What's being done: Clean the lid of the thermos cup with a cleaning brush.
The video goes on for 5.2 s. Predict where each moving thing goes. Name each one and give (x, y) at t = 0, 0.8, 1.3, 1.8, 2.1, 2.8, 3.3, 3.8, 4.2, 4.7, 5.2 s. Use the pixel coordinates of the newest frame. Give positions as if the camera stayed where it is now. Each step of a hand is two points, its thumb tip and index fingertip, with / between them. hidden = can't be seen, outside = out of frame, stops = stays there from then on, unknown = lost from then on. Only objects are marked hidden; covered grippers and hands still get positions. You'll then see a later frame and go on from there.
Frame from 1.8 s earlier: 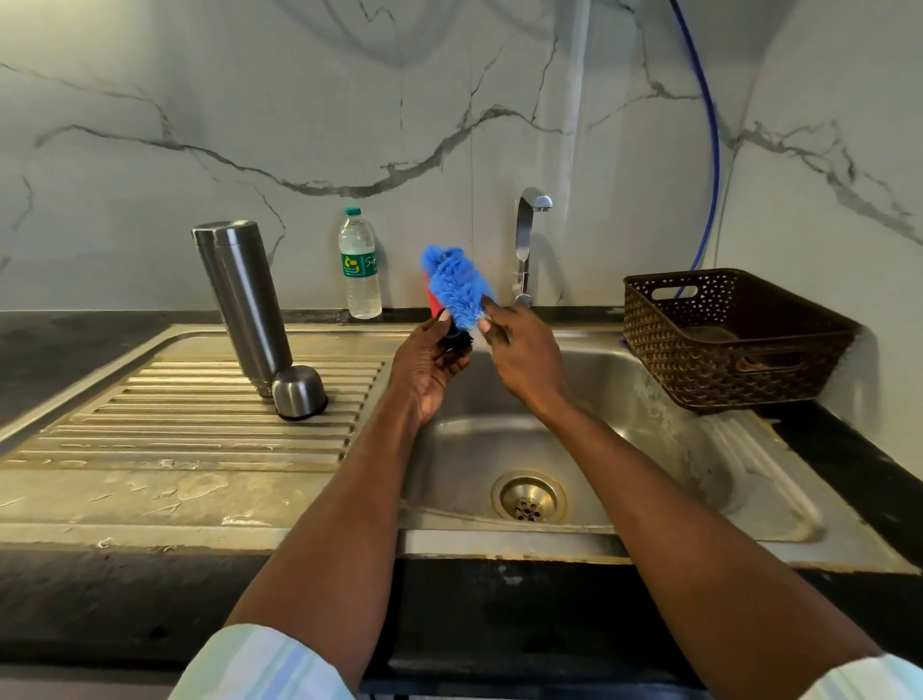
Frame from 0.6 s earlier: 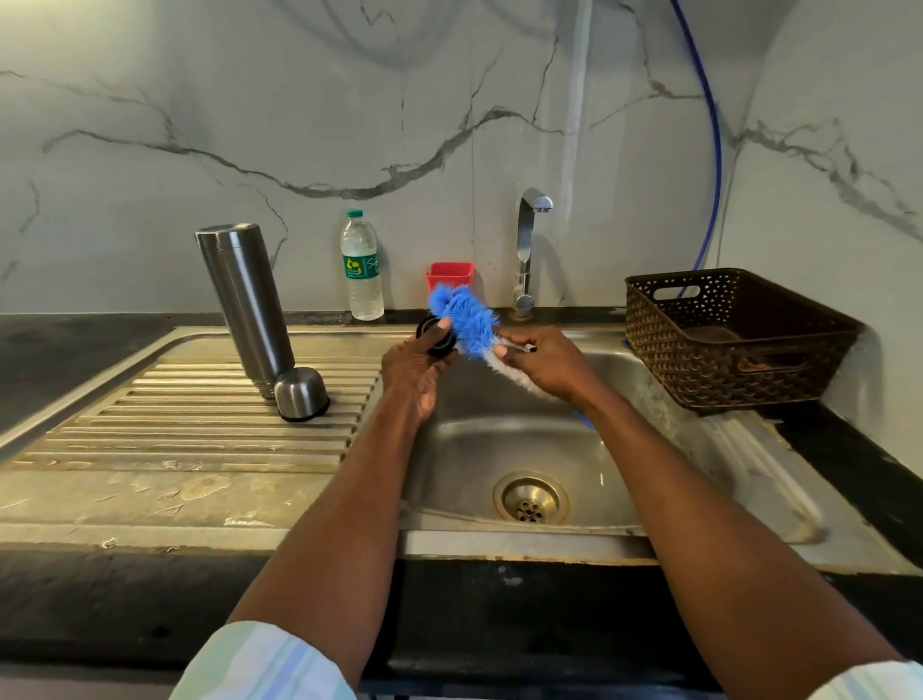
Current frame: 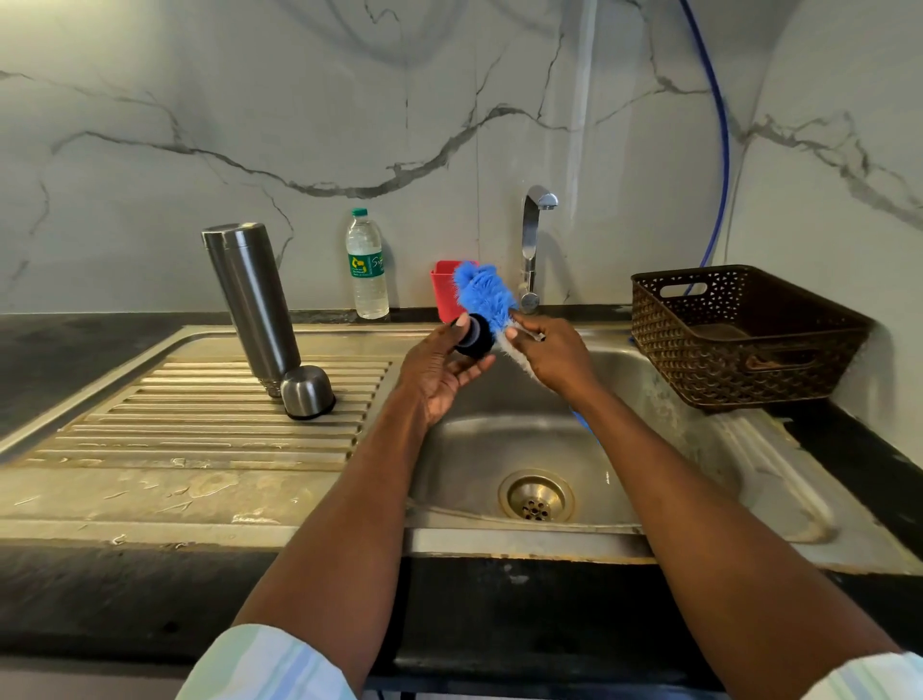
blue and white bottle brush: (518, 354) (519, 352) (513, 336) (400, 357) (391, 374) (407, 356) (447, 307) (478, 180) (448, 183) (458, 216) (454, 222)
black thermos stopper: (473, 336) (455, 338) (442, 338) (251, 370) (244, 391) (254, 401) (255, 409) stops
left hand: (470, 326)/(470, 329) (459, 327)/(451, 333) (440, 326)/(432, 321) (278, 373)/(242, 360) (266, 411)/(240, 386) (279, 408)/(228, 380) (349, 373)/(334, 332) (454, 355)/(439, 325) (445, 352)/(430, 318) (443, 351)/(428, 320) (415, 328)/(414, 310)
right hand: (509, 328)/(512, 309) (504, 320)/(504, 305) (499, 300)/(499, 297) (376, 333)/(372, 339) (373, 354)/(360, 359) (419, 358)/(398, 345) (422, 327)/(437, 314) (462, 191)/(476, 202) (438, 195)/(453, 208) (437, 233)/(462, 238) (456, 258)/(467, 254)

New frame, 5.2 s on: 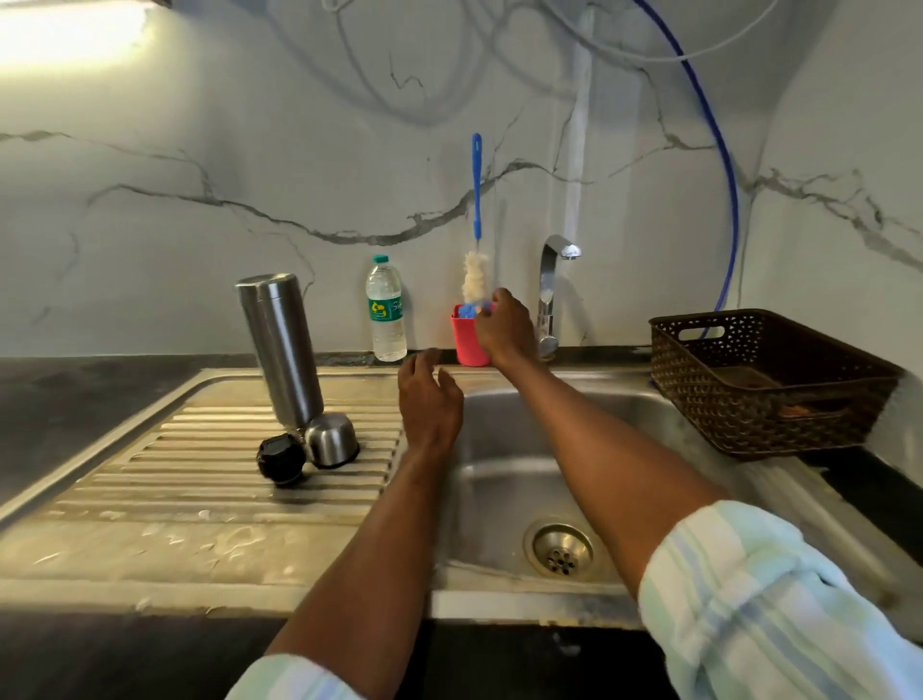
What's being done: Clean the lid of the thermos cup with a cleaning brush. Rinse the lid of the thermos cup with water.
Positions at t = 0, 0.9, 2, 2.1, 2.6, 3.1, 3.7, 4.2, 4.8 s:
steel thermos cup lid: (332, 439) (332, 434) (592, 368) (594, 366) (571, 381) (572, 385) (557, 391) (562, 394) (556, 389)
left hand: (441, 375)/(439, 357) (274, 433)/(278, 406) (545, 368)/(545, 364) (562, 343)/(554, 335) (556, 322)/(552, 316) (536, 328)/(533, 319) (545, 381)/(553, 384) (560, 374)/(558, 378) (541, 379)/(551, 394)
right hand: (480, 306)/(489, 301) (318, 460)/(348, 394) (575, 381)/(607, 361) (581, 380)/(606, 361) (556, 391)/(575, 372) (556, 394)/(571, 380) (563, 405)/(564, 383) (564, 386)/(566, 392) (550, 398)/(543, 401)

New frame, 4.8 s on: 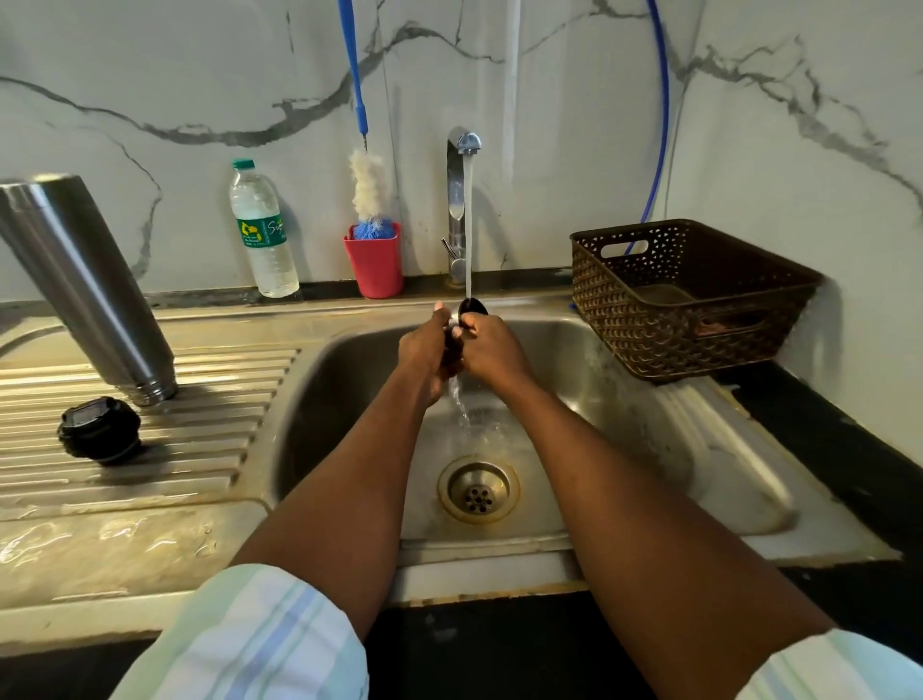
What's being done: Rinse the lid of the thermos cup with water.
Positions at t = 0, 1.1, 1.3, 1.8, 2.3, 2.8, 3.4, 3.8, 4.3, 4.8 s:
steel thermos cup lid: (467, 319) (464, 313) (464, 316) (478, 327) (471, 336) (468, 339) (470, 341) (464, 341) (465, 347) (474, 330)
left hand: (448, 308)/(461, 324) (448, 294)/(463, 322) (453, 309)/(467, 313) (455, 314)/(472, 325) (451, 326)/(462, 323) (455, 328)/(463, 325) (456, 328)/(465, 324) (456, 328)/(463, 327) (458, 325)/(465, 327) (464, 320)/(465, 332)
right hand: (456, 329)/(450, 333) (467, 342)/(453, 329) (460, 326)/(450, 327) (471, 347)/(470, 320) (459, 354)/(466, 330) (458, 354)/(464, 335) (455, 357)/(462, 338) (457, 359)/(459, 342) (456, 337)/(461, 343) (493, 330)/(472, 350)

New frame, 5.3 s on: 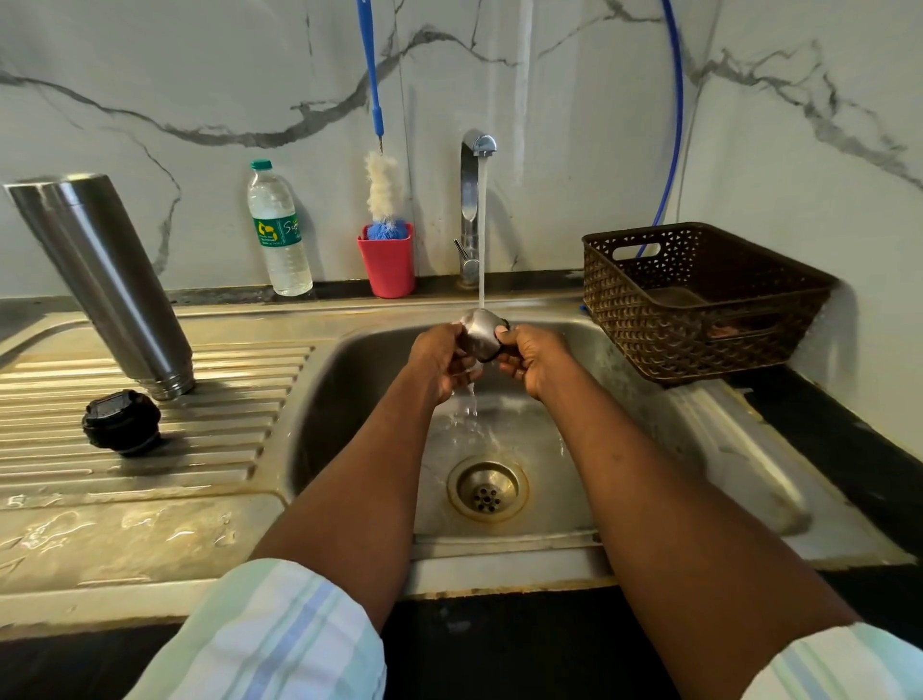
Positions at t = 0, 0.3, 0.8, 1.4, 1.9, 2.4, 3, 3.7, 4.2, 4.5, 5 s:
left hand: (462, 331)/(472, 337) (473, 323)/(477, 331) (450, 333)/(477, 331) (463, 325)/(477, 334) (458, 332)/(468, 330) (452, 330)/(461, 327) (453, 313)/(465, 329) (456, 339)/(472, 334) (462, 251)/(476, 251) (452, 274)/(459, 271) (437, 371)/(443, 377)
right hand: (494, 339)/(494, 331) (496, 342)/(487, 326) (467, 351)/(467, 319) (486, 339)/(501, 311) (474, 349)/(488, 326) (466, 344)/(476, 327) (501, 321)/(480, 343) (474, 341)/(511, 294) (461, 346)/(491, 318) (463, 345)/(494, 318) (459, 361)/(480, 321)

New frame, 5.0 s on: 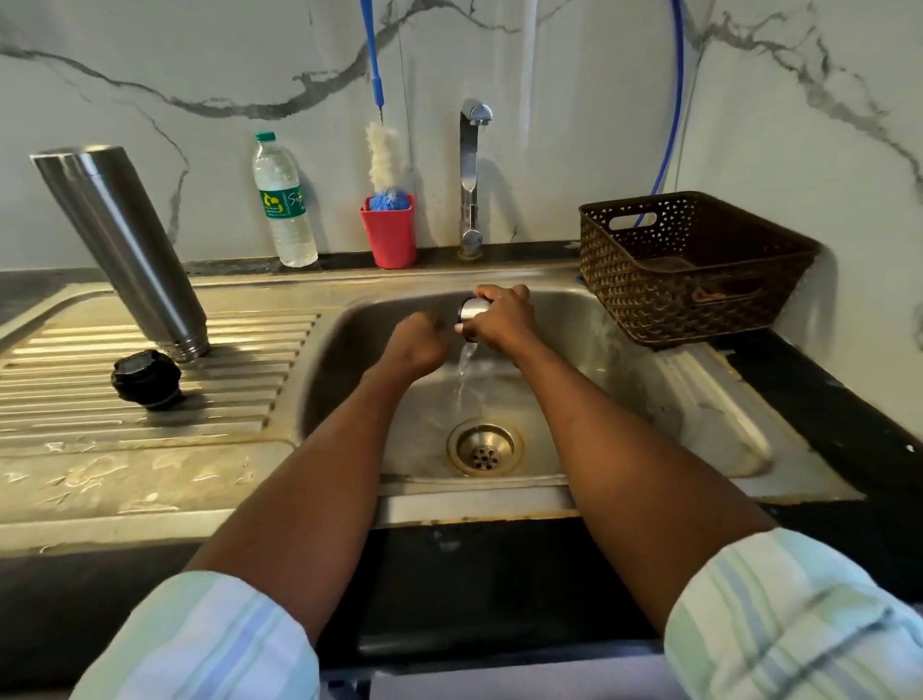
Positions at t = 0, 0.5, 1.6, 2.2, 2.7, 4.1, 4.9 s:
steel thermos cup lid: (475, 316) (479, 326) (489, 269) (487, 266) (487, 282) (139, 418) (145, 428)
left hand: (436, 336)/(442, 342) (437, 345)/(441, 350) (443, 347)/(435, 318) (442, 349)/(432, 317) (442, 347)/(430, 315) (9, 377)/(31, 364) (16, 376)/(38, 366)
right hand: (458, 327)/(478, 289) (470, 329)/(478, 317) (474, 283)/(509, 241) (470, 286)/(509, 244) (471, 297)/(504, 263) (108, 458)/(134, 347) (152, 388)/(118, 351)

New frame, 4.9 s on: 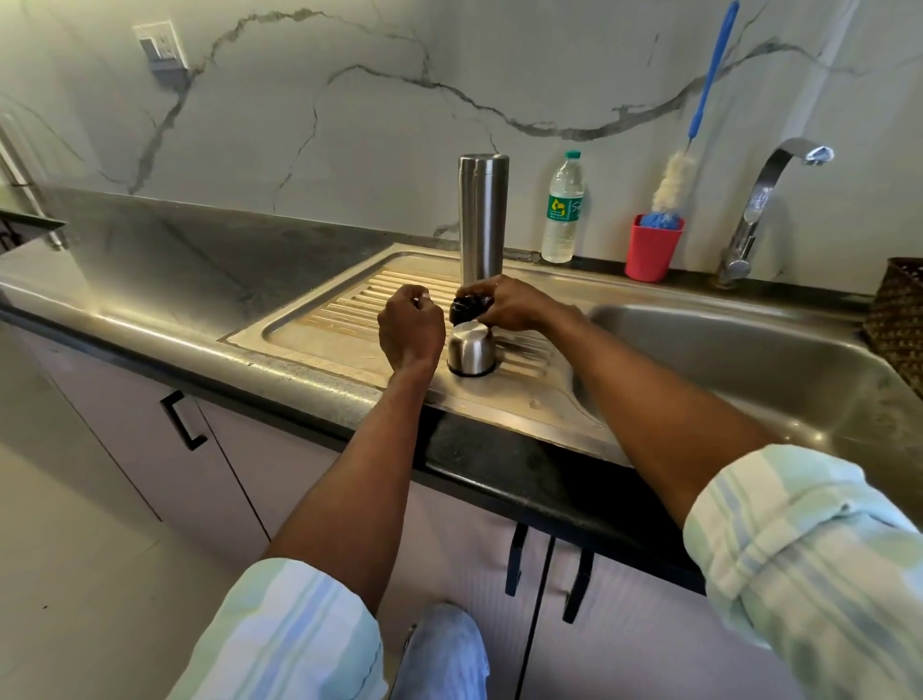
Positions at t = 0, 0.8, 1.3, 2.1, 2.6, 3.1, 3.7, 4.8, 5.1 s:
black thermos stopper: (469, 306) (681, 289) (776, 310) (752, 314) (735, 318) (741, 324) (737, 322) (748, 336) (742, 335)
left hand: (420, 294)/(425, 291) (624, 290)/(629, 277) (742, 267)/(734, 261) (730, 254)/(727, 254) (722, 318)/(724, 313) (728, 320)/(734, 310) (719, 327)/(721, 326) (733, 326)/(735, 321) (731, 333)/(747, 322)
right hand: (476, 325)/(459, 294) (679, 295)/(695, 269) (758, 303)/(785, 303) (741, 311)/(756, 300) (746, 314)/(747, 309) (763, 314)/(753, 321) (742, 315)/(743, 308) (764, 323)/(756, 329) (747, 336)/(742, 330)

